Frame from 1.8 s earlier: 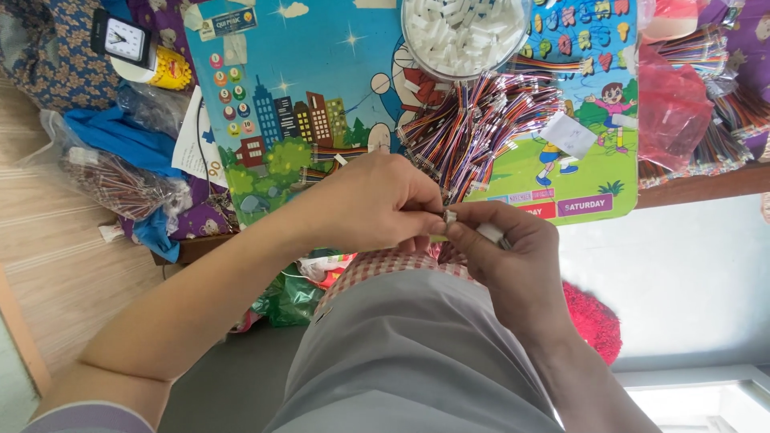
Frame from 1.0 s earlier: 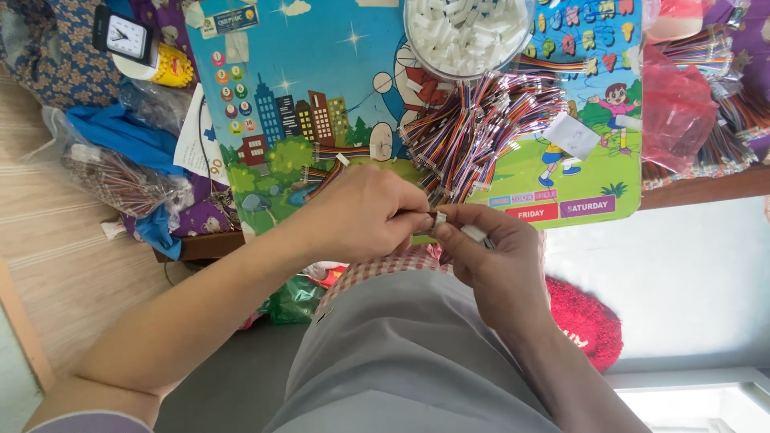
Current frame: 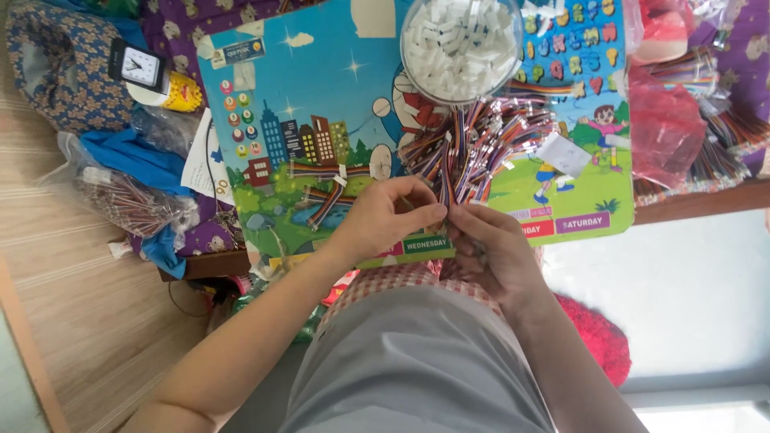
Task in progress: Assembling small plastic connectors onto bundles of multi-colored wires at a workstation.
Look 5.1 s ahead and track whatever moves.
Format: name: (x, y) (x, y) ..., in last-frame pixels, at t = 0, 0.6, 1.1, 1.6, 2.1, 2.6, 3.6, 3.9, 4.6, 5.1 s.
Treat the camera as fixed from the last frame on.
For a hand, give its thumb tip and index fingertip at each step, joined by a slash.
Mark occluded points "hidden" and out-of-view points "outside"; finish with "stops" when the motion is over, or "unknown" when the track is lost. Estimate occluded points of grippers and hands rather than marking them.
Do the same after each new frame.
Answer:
multi-colored wire bundle: (446, 186) (443, 190) (432, 240) (435, 267) (426, 244) (432, 244) (421, 258) (421, 258) (433, 245) (430, 237)
handful of white plastic connectors: hidden hidden (510, 257) (512, 260) (513, 264) (495, 284) (515, 289) (511, 276) (508, 252) (497, 249)
left hand: (447, 210)/(440, 211) (465, 225)/(475, 217) (453, 225)/(471, 229) (471, 259)/(482, 259) (445, 245)/(458, 247) (452, 255)/(467, 249) (443, 263)/(455, 270) (443, 261)/(454, 265) (452, 253)/(460, 272) (440, 238)/(443, 257)
right hand: (455, 210)/(446, 216) (456, 238)/(446, 243) (490, 213)/(470, 215) (467, 216)/(455, 221) (486, 232)/(468, 217) (480, 227)/(469, 235) (473, 259)/(465, 244) (471, 262)/(468, 244) (472, 254)/(477, 239) (459, 246)/(464, 233)

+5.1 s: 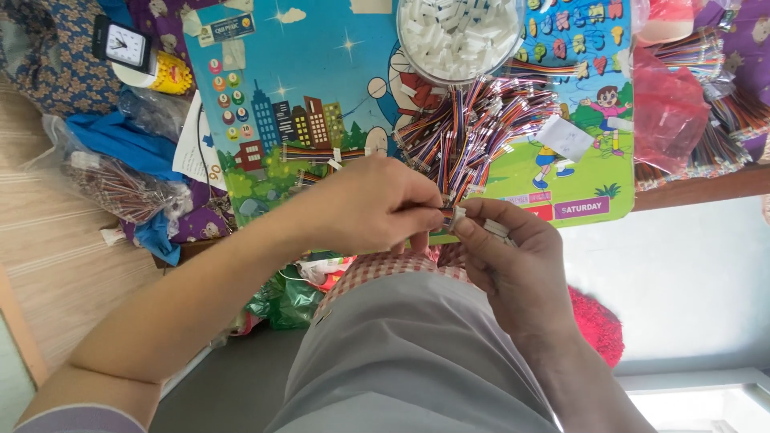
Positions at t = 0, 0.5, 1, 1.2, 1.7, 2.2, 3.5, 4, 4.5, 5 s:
multi-colored wire bundle: (427, 218) (435, 212) (320, 161) (311, 160) stops
multi-colored wire bundle: hidden hidden hidden hidden (444, 155) (459, 175) (438, 256) (418, 220) (430, 241) (424, 253)
handful of white plastic connectors: (497, 231) (491, 234) (513, 236) (506, 229) (499, 238) (491, 247) (495, 253) (504, 229) (491, 235) (510, 272)
white plastic connector: (458, 216) (454, 215) (354, 163) (335, 146) stops
white plastic connector: hidden hidden hidden hidden hidden hidden hidden hidden (476, 216) (472, 249)
left hand: (438, 219)/(441, 239) (435, 217)/(427, 233) (352, 171)/(348, 172) (439, 180)/(420, 195) (444, 167)/(440, 173) (456, 195)/(453, 193) (466, 252)/(479, 244) (445, 214)/(456, 211) (449, 247)/(461, 243) (456, 265)/(468, 265)
right hand: (458, 228)/(463, 215) (449, 227)/(450, 216) (501, 190)/(486, 198) (495, 188)/(483, 190) (467, 200)/(462, 199) (486, 214)/(456, 220) (457, 208)/(451, 225) (497, 208)/(467, 172) (485, 203)/(456, 190) (467, 248)/(456, 235)

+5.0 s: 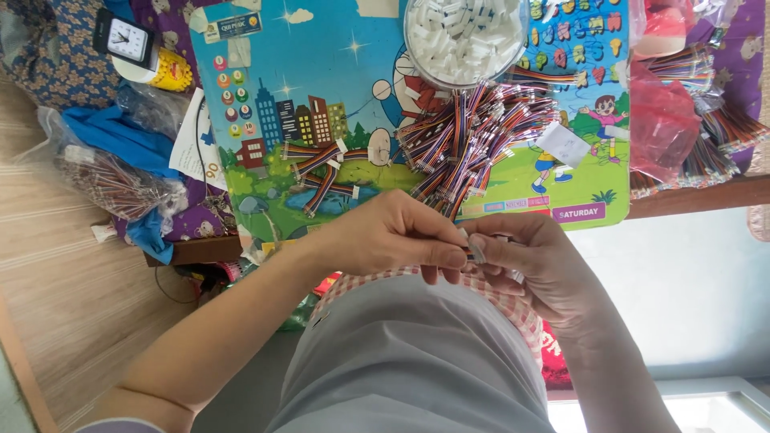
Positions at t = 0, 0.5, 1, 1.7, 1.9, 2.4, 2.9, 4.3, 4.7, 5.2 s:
multi-colored wire bundle: (431, 250) (425, 247) (418, 242) (420, 244) (424, 238) (429, 223) (439, 224) (354, 168) (347, 161) (347, 161)
handful of white plastic connectors: (513, 272) (523, 264) (520, 265) (521, 264) (519, 247) (519, 241) (518, 239) (508, 249) (498, 246) hidden
white plastic connector: (475, 249) (473, 242) (470, 236) (468, 239) (469, 230) (471, 223) (472, 223) (388, 170) (385, 168) (382, 165)
left hand: (463, 262)/(474, 262) (453, 252)/(462, 258) (449, 244)/(459, 254) (446, 246)/(458, 255) (450, 239)/(460, 249) (442, 232)/(455, 249) (446, 214)/(456, 237) (373, 173)/(373, 184) (469, 117)/(449, 128) (465, 125)/(453, 137)
right hand: (471, 247)/(460, 235) (481, 254)/(473, 234) (480, 252)/(472, 229) (475, 253)/(472, 235) (469, 243)/(472, 226) (469, 232)/(475, 221) (470, 236)/(474, 221) (485, 197)/(475, 200) (483, 196)/(470, 200) (456, 183)/(447, 179)

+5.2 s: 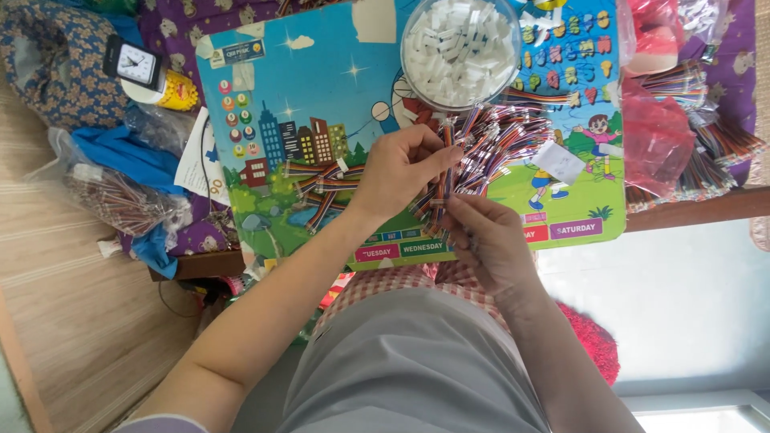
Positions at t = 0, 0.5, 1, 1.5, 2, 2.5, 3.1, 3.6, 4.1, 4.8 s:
multi-colored wire bundle: (449, 162) (449, 186) (452, 193) (458, 211) (449, 236) (443, 242) (444, 252) (437, 255) (425, 273) (407, 258)
handful of white plastic connectors: hidden hidden hidden hidden hidden (507, 261) (495, 251) (485, 255) (499, 295) (514, 284)
white plastic connector: hidden hidden hidden hidden hidden hidden hidden (467, 231) (461, 271) (462, 251)
left hand: (459, 150)/(449, 160) (473, 213)/(478, 202) (466, 217)/(462, 210) (466, 177)/(480, 172) (478, 239)/(484, 240) (458, 244)/(470, 236) (478, 242)/(491, 237) (458, 250)/(467, 248) (453, 283)/(463, 284) (443, 266)/(445, 272)
right hand: (453, 204)/(444, 199) (457, 225)/(455, 230) (464, 234)/(464, 240) (465, 253)/(468, 255) (493, 205)/(485, 224) (493, 209)/(470, 214) (483, 219)/(471, 199) (469, 236)/(464, 209) (453, 269)/(444, 255) (469, 261)/(460, 242)

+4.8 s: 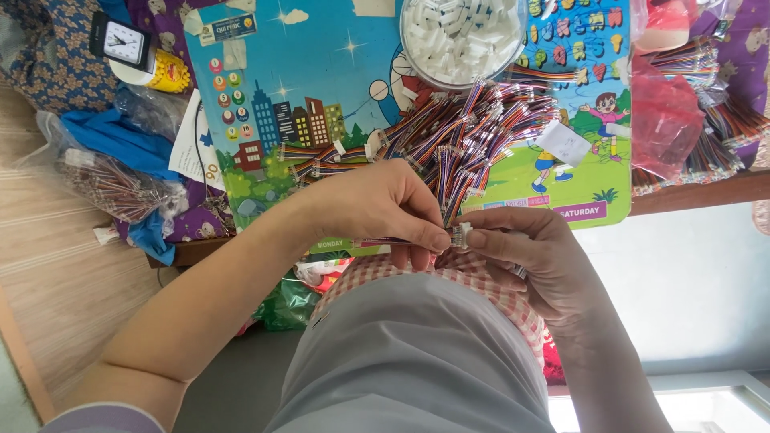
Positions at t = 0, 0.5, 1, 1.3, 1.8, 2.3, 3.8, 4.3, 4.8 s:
multi-colored wire bundle: (407, 241) (405, 237) (422, 229) (427, 217) (425, 214) (426, 215) (330, 170) stops
handful of white plastic connectors: (517, 267) (503, 248) (503, 241) (510, 235) (505, 233) (492, 240) hidden hidden hidden
white plastic connector: (463, 233) (462, 233) (459, 224) (468, 215) (462, 215) (452, 221) hidden hidden hidden
left hand: (444, 248)/(446, 254) (444, 241)/(448, 246) (443, 232)/(448, 246) (446, 224)/(455, 243) (439, 216)/(444, 237) (440, 215)/(433, 237) (429, 147)/(422, 149) (459, 172)/(451, 191) (469, 164)/(479, 162)
right hand: (470, 244)/(462, 224) (467, 247)/(463, 226) (458, 233)/(463, 222) (465, 225)/(472, 216) (460, 223)/(464, 213) (449, 227)/(453, 217) (468, 199)/(456, 196) (450, 197)/(443, 191) (454, 226)/(449, 224)

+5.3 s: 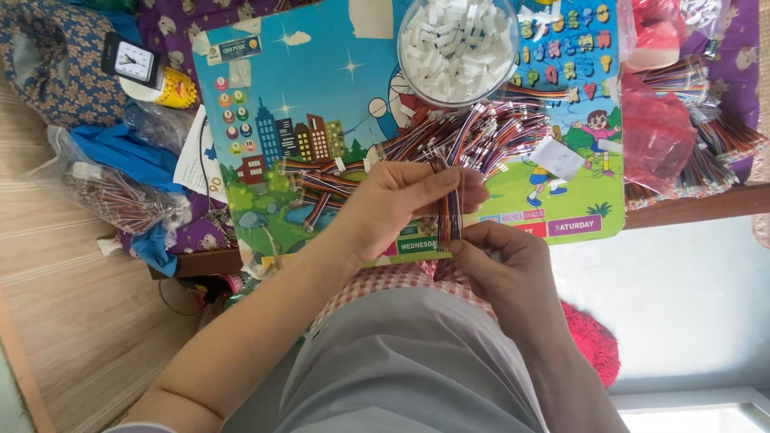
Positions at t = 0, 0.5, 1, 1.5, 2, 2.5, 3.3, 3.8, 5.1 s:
multi-colored wire bundle: (449, 206) (443, 221) (449, 242) (443, 247) (444, 260) (441, 261) (442, 259) (436, 269) (441, 238)
handful of white plastic connectors: hidden hidden hidden hidden hidden hidden (514, 271) (506, 271) (495, 268)
left hand: (462, 181)/(480, 185) (467, 218)/(474, 237) (460, 242)/(442, 268) (455, 244)/(437, 267) (469, 266)/(460, 279) (471, 254)/(462, 271) (476, 248)/(456, 278) (465, 263)/(460, 272) (466, 234)/(473, 236)
right hand: (446, 248)/(448, 247) (499, 222)/(494, 223) (468, 228)/(466, 225) (453, 221)/(455, 221) (475, 205)/(455, 214) (483, 202)/(474, 233) (494, 203)/(477, 233) (479, 209)/(471, 244) (486, 204)/(465, 217)

